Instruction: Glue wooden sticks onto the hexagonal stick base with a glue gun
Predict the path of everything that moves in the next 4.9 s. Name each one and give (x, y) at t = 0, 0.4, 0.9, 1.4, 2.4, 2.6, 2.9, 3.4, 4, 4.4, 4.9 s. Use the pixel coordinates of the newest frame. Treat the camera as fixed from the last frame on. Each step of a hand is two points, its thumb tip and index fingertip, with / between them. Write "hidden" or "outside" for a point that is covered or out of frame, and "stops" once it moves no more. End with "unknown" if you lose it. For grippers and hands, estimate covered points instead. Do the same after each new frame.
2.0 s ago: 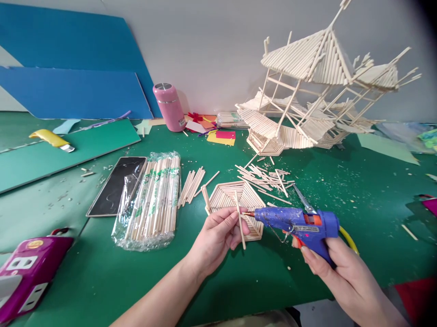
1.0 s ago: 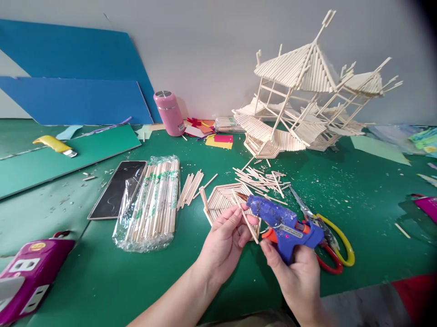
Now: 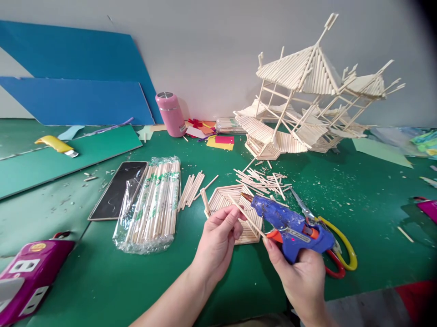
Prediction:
blue hot glue gun: (292, 227) (288, 225) (304, 226) (296, 228) (301, 233) (301, 233) (304, 236) (312, 243) (319, 250) (323, 254) (321, 252)
thin wooden stick: (249, 219) (246, 219) (243, 219) (240, 218) (238, 216) stops
left hand: (240, 210)/(243, 216) (240, 211)/(241, 213) (235, 209)/(236, 210) (235, 211)/(235, 212) (231, 209)/(233, 210) (231, 209)/(233, 209) (229, 208)/(232, 210) (229, 208)/(232, 209) stops
right hand: (266, 240)/(267, 239) (266, 239)/(267, 239) (295, 247)/(290, 252) (296, 251)/(287, 244) (301, 258)/(292, 251) (302, 258)/(293, 252) (305, 262)/(296, 254) (310, 270)/(300, 247) (318, 277)/(307, 267) (322, 281)/(312, 271) (320, 282)/(309, 270)

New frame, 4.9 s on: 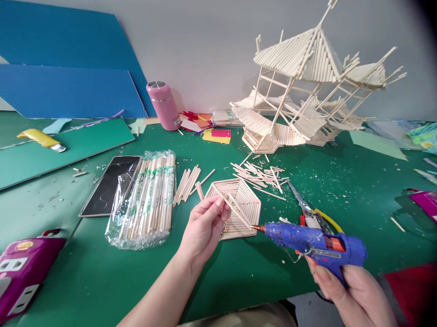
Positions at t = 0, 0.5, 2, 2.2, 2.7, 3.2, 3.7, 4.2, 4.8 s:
blue hot glue gun: (318, 244) (313, 240) (318, 203) stops
thin wooden stick: (232, 207) (232, 208) (232, 212) (231, 212) (233, 217) (233, 217) (235, 217) (235, 219) (240, 225)
thin wooden stick: hidden hidden hidden hidden (248, 217) (239, 217) (238, 217) (237, 218) (243, 225)
left hand: (225, 201)/(226, 200) (225, 202)/(226, 202) (226, 202)/(227, 204) (226, 202)/(227, 203) (230, 204)/(229, 209) (232, 205)/(232, 212) (233, 206)/(232, 212) (233, 207)/(233, 213) (242, 213)/(241, 220)
right hand: (316, 272)/(305, 261) (312, 267)/(303, 258) (245, 211)/(243, 210) (247, 212)/(242, 211) (247, 211)/(242, 208) (244, 216)/(236, 214) (244, 219)/(235, 215) (242, 216)/(235, 215) (234, 206)/(238, 211)

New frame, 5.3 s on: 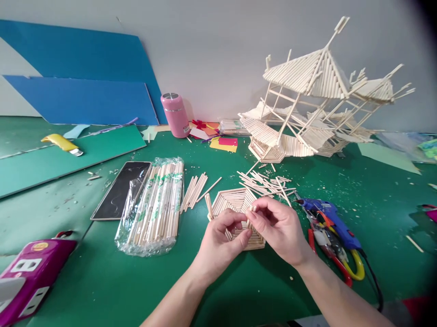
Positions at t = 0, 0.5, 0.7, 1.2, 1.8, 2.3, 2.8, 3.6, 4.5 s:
thin wooden stick: (249, 223) (249, 233) (249, 233) (250, 234) (250, 235) (251, 235) (252, 229) (251, 227) (256, 230)
thin wooden stick: (251, 223) (252, 233) (251, 233) (253, 234) (253, 235) (254, 236) (255, 229) (254, 227) (259, 230)
left hand: (252, 230)/(251, 222) (252, 224)/(251, 232) (250, 222)/(249, 234) (252, 226)/(250, 237) (253, 226)/(251, 238) (254, 226)/(251, 238) (252, 224)/(251, 241) (260, 235)/(258, 244) (260, 228)/(267, 239)
right hand: (249, 216)/(251, 218) (246, 207)/(250, 215) (246, 209)/(247, 217) (247, 215)/(250, 226) (248, 216)/(250, 227) (248, 217)/(250, 226) (251, 210)/(252, 218) (253, 206)/(250, 213) (263, 205)/(251, 210)

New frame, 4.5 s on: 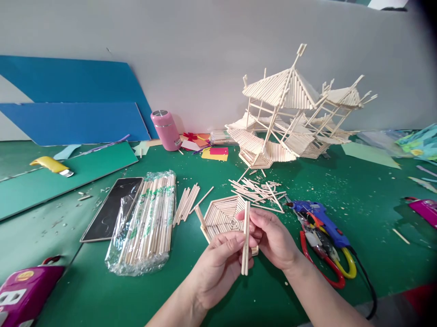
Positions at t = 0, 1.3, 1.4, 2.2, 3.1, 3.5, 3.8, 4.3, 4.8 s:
thin wooden stick: (244, 238) (225, 219) (225, 218) (225, 219) (229, 231) (228, 234) (228, 235) (249, 233) (251, 225)
thin wooden stick: (247, 238) (228, 219) (228, 218) (228, 218) (230, 231) (230, 234) (230, 235) (250, 235) (252, 227)
left hand: (247, 236)/(255, 246) (229, 221)/(237, 222) (228, 220)/(236, 221) (230, 227)/(236, 225) (228, 227)/(232, 229) (227, 226)/(230, 231) (230, 229)/(231, 234) (247, 242)/(251, 243) (245, 240)/(244, 251)
right hand: (250, 213)/(239, 218) (328, 222)/(329, 214) (333, 229)/(337, 219) (236, 240)/(230, 256) (240, 249)/(234, 269) (241, 248)/(225, 261) (253, 237)/(239, 235) (259, 209)/(257, 214) (267, 204)/(264, 205)

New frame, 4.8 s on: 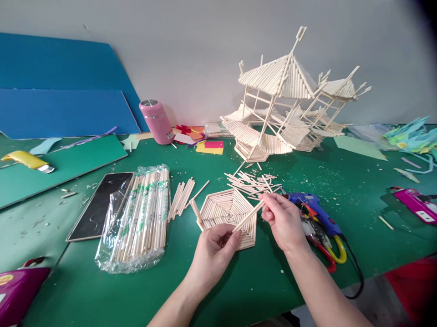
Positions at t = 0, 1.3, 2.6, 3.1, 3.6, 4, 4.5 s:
blue hot glue gun: (313, 209) (313, 209) (312, 208) (313, 201) (285, 211) (280, 211) (283, 214)
thin wooden stick: (247, 217) (240, 254) (230, 233) (230, 233) (231, 235) stops
thin wooden stick: (249, 219) (242, 254) (232, 233) (232, 233) (233, 235) stops
left hand: (241, 232)/(241, 243) (243, 234)/(249, 245) (226, 219)/(232, 221) (226, 220)/(233, 221) (228, 224)/(234, 224) (229, 225)/(234, 227) (228, 224)/(232, 229)
right hand: (264, 196)/(260, 198) (239, 212)/(235, 220) (319, 223)/(319, 213) (319, 217)/(315, 222) (287, 238)/(280, 230) (284, 237)/(274, 221) (286, 239)/(276, 224)

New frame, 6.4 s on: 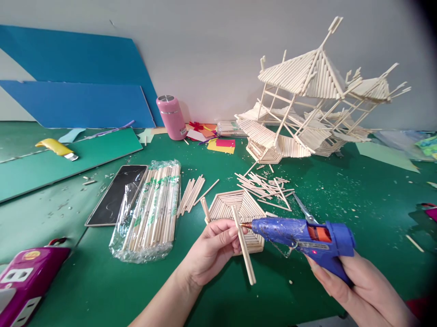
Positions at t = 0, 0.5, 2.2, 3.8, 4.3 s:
blue hot glue gun: (309, 239) (303, 231) (316, 254) hidden (327, 270)
thin wooden stick: (242, 245) (243, 245) (239, 237) (233, 229) (234, 231)
thin wooden stick: (245, 245) (245, 245) (241, 237) (235, 229) (236, 231)
left hand: (239, 230)/(244, 233) (240, 230)/(247, 233) (236, 226)/(241, 225) (230, 220)/(235, 218) (230, 220)/(235, 220)
right hand: (311, 269)/(304, 252) (308, 261)/(294, 231) (318, 287)/(308, 258) unknown

